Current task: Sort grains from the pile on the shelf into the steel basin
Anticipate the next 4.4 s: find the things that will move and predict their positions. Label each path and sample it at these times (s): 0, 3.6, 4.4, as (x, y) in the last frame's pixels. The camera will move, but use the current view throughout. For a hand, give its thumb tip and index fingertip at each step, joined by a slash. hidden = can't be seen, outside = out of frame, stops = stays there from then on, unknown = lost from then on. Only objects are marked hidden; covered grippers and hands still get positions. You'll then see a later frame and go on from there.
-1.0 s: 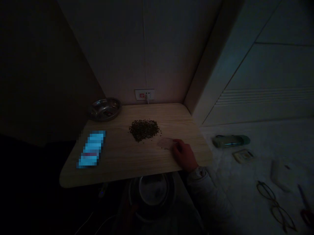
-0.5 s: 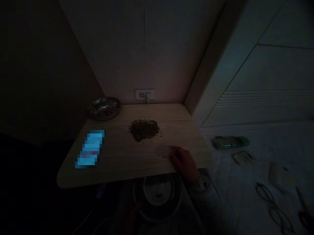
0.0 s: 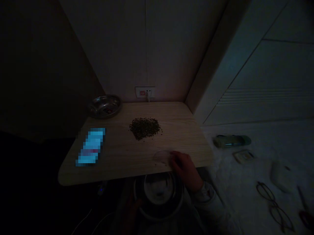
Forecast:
translucent plastic scraper: (162, 157) (172, 127) (169, 129)
right hand: (173, 162)/(171, 153) (180, 132)/(178, 128) (177, 134)/(176, 130)

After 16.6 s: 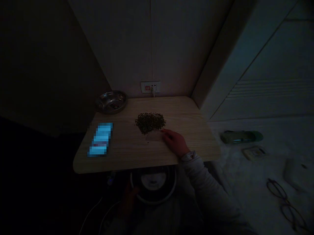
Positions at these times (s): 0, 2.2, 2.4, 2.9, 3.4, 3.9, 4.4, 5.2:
translucent plastic scraper: (154, 136) (153, 159) (153, 160) (168, 128) (168, 130) (163, 134) (162, 136) (161, 139)
right hand: (164, 136)/(161, 131) (161, 157)/(158, 152) (162, 158)/(159, 154) (175, 131)/(173, 129) (176, 131)/(173, 129) (173, 133)/(170, 131) (171, 135)/(169, 134) (170, 137)/(168, 137)

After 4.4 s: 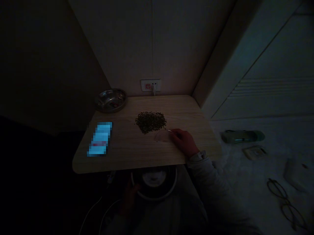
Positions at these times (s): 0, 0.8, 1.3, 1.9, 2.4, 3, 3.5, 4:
translucent plastic scraper: (162, 136) (162, 139) (161, 140) (160, 142) stops
right hand: (172, 135)/(170, 133) (171, 137)/(169, 137) (170, 139)/(169, 137) (170, 141)/(168, 140) stops

